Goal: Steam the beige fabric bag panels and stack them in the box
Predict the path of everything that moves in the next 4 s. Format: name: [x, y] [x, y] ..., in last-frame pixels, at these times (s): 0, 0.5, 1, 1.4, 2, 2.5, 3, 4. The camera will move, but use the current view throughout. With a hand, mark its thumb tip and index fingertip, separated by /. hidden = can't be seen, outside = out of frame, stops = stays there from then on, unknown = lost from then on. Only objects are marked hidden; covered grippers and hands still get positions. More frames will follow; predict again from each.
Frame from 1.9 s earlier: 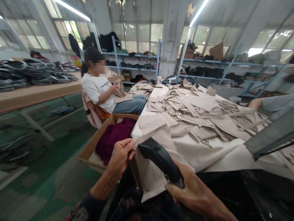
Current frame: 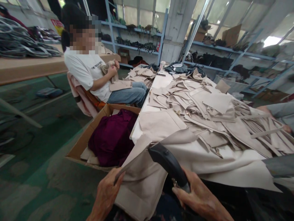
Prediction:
black steamer nozzle with hose: [171, 165] [190, 141] [225, 157] [220, 156] [195, 143] [217, 131] [183, 123] [174, 131]
beige fabric bag panel: [143, 181] [156, 134] [172, 73] [160, 125] [157, 125] [157, 125] stops
right hand: [175, 188]/[173, 182] [187, 159]/[191, 162] [219, 172]/[225, 189] [214, 174]/[217, 180] [193, 154]/[196, 158] [208, 143]/[214, 151] [179, 129]/[181, 132] [174, 146]/[178, 148]

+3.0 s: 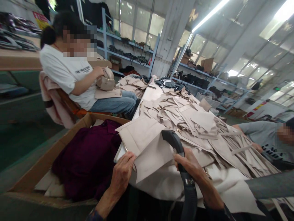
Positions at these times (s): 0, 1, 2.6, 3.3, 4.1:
black steamer nozzle with hose: [177, 145] [169, 157] hidden [151, 121] [190, 131]
beige fabric bag panel: [145, 144] [147, 144] [142, 146] [139, 146] [144, 123]
left hand: [132, 161]/[137, 157] [139, 150]/[139, 153] [124, 130]/[123, 128] [130, 130]/[129, 127] [129, 95]/[128, 95]
right hand: [173, 153]/[175, 156] [170, 178]/[174, 181] unknown

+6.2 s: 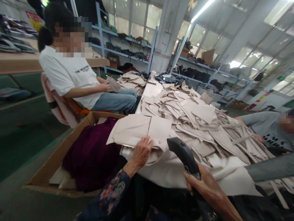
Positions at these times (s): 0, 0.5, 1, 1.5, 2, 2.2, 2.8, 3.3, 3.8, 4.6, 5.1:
black steamer nozzle with hose: [185, 155] [193, 160] [193, 158] [175, 153] [159, 146] [164, 140] [185, 146] [183, 150] [179, 138] [180, 150] [214, 139]
beige fabric bag panel: [140, 132] [120, 142] [94, 155] [88, 152] stops
beige fabric bag panel: [154, 157] [154, 157] [154, 157] [153, 149] [152, 162] [150, 162] [148, 161] [157, 165] [156, 168] [157, 177] [164, 138]
right hand: [183, 172]/[187, 175] [190, 177]/[193, 181] [191, 174]/[193, 176] [176, 170]/[176, 169] [161, 161]/[161, 158] [164, 154]/[166, 153] [183, 159]/[185, 159] [184, 167]/[183, 165] [178, 152]/[178, 152] [181, 167]/[181, 165] [209, 157]/[211, 159]

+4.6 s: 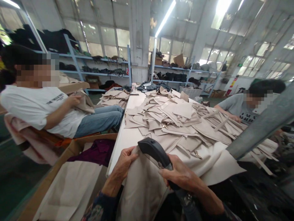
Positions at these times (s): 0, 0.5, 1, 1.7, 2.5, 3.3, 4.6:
black steamer nozzle with hose: [158, 152] [181, 133] [165, 152] [159, 135] [167, 131] [157, 142] [176, 141]
beige fabric bag panel: [142, 187] [136, 147] [141, 156] [145, 162] [136, 166] [128, 163] [133, 159]
left hand: [141, 155]/[144, 149] [113, 122]/[113, 116] unknown
right hand: [161, 169]/[161, 167] [179, 151]/[183, 152] [166, 166]/[167, 164] [156, 142]/[158, 143] [164, 141]/[167, 142] [158, 153]/[159, 153] [177, 152]/[179, 154]

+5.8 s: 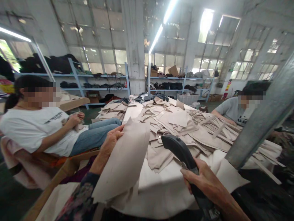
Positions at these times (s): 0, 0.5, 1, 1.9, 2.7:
black steamer nozzle with hose: [181, 151] [189, 162] [199, 174] [189, 174] [151, 156]
beige fabric bag panel: [123, 165] [138, 192] [141, 188] [125, 182] [120, 186]
left hand: [126, 135]/[130, 125] [144, 150]/[148, 150] [149, 163]/[150, 154] [136, 150]/[137, 148] [134, 164]/[141, 161]
right hand: [180, 170]/[184, 172] [190, 179]/[193, 181] [200, 192]/[203, 194] [189, 194]/[192, 196] [152, 166]/[153, 165]

